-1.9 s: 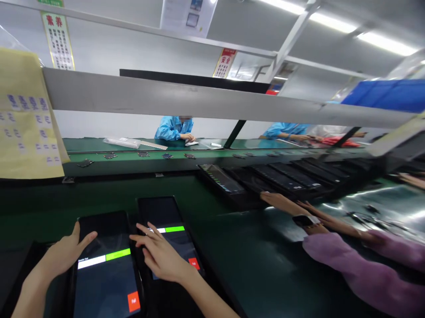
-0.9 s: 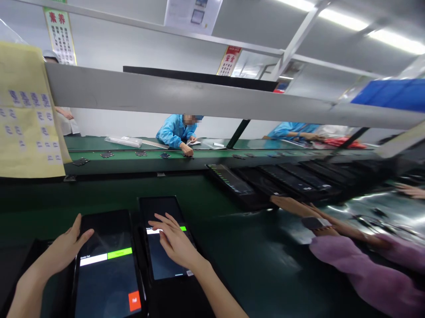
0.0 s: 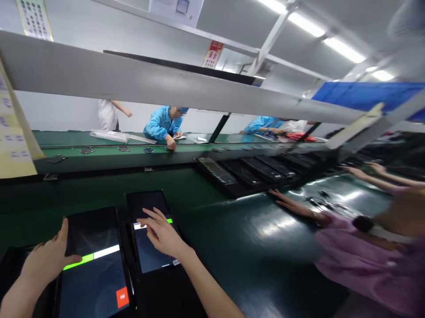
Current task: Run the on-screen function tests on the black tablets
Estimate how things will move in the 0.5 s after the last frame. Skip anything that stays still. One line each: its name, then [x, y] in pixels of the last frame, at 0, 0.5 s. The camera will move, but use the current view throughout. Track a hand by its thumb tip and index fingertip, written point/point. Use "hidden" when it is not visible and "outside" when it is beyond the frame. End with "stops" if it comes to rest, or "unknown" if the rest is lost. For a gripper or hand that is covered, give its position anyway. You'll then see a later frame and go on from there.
right hand: [150, 228]/[137, 224] [149, 230]/[141, 232]

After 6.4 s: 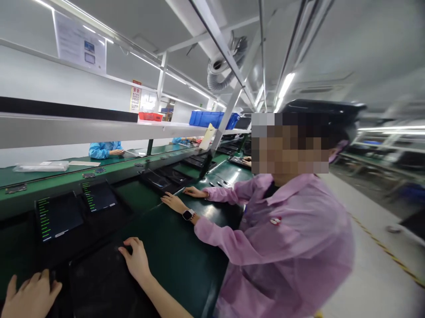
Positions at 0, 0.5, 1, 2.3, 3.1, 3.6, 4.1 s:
black tablet: [103, 283] [113, 294] outside outside stops
right hand: [123, 248]/[122, 246] [135, 296]/[135, 259] [134, 315]/[136, 268] [125, 302]/[132, 259] [136, 316]/[142, 273] [113, 304]/[135, 258] [124, 284]/[135, 256]

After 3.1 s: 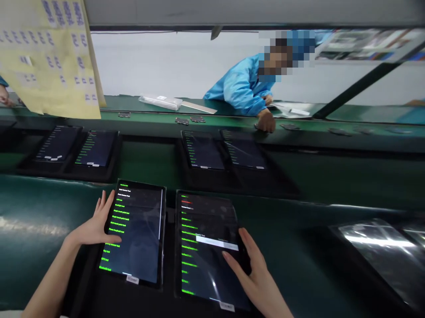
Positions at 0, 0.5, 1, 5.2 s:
black tray holding two tablets: [72, 153] [72, 153] [72, 153] [8, 242]
left hand: [122, 234]/[114, 193] [117, 211]/[113, 188] [120, 209]/[112, 186] outside
right hand: [227, 253]/[242, 230] [205, 229]/[240, 214] [222, 225]/[236, 212] unknown

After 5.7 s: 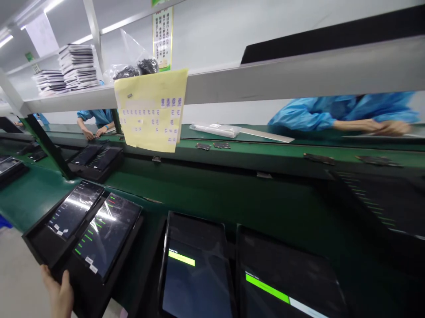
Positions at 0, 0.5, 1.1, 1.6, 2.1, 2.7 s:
black tablet: [196, 272] [196, 272] [196, 272] [196, 272] [196, 272] [196, 259]
black tablet: [289, 283] [289, 283] [289, 283] [289, 283] [289, 283] [306, 298]
black tray holding two tablets: [86, 238] [137, 215] stops

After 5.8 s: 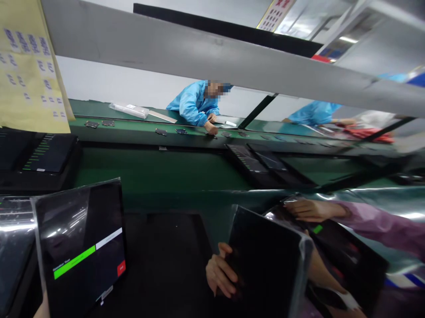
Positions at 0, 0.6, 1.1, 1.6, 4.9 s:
black tablet: hidden [100, 255] [114, 242] [114, 243] [112, 230]
black tablet: hidden [175, 246] [174, 237] [174, 237] [178, 230]

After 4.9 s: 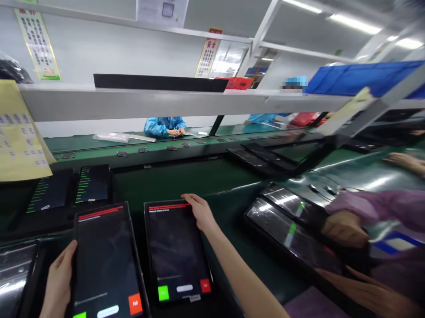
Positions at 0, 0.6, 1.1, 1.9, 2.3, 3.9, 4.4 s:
black tablet: [108, 263] [155, 241] [155, 241] [155, 241] [158, 245] [205, 252] [172, 237]
black tablet: [178, 250] [206, 224] stops
right hand: [185, 192]/[183, 198] [205, 265]/[198, 251] [211, 272]/[202, 260] [180, 297]/[164, 282] [171, 242]/[158, 230] [203, 226]/[174, 247] [197, 216]/[186, 222]

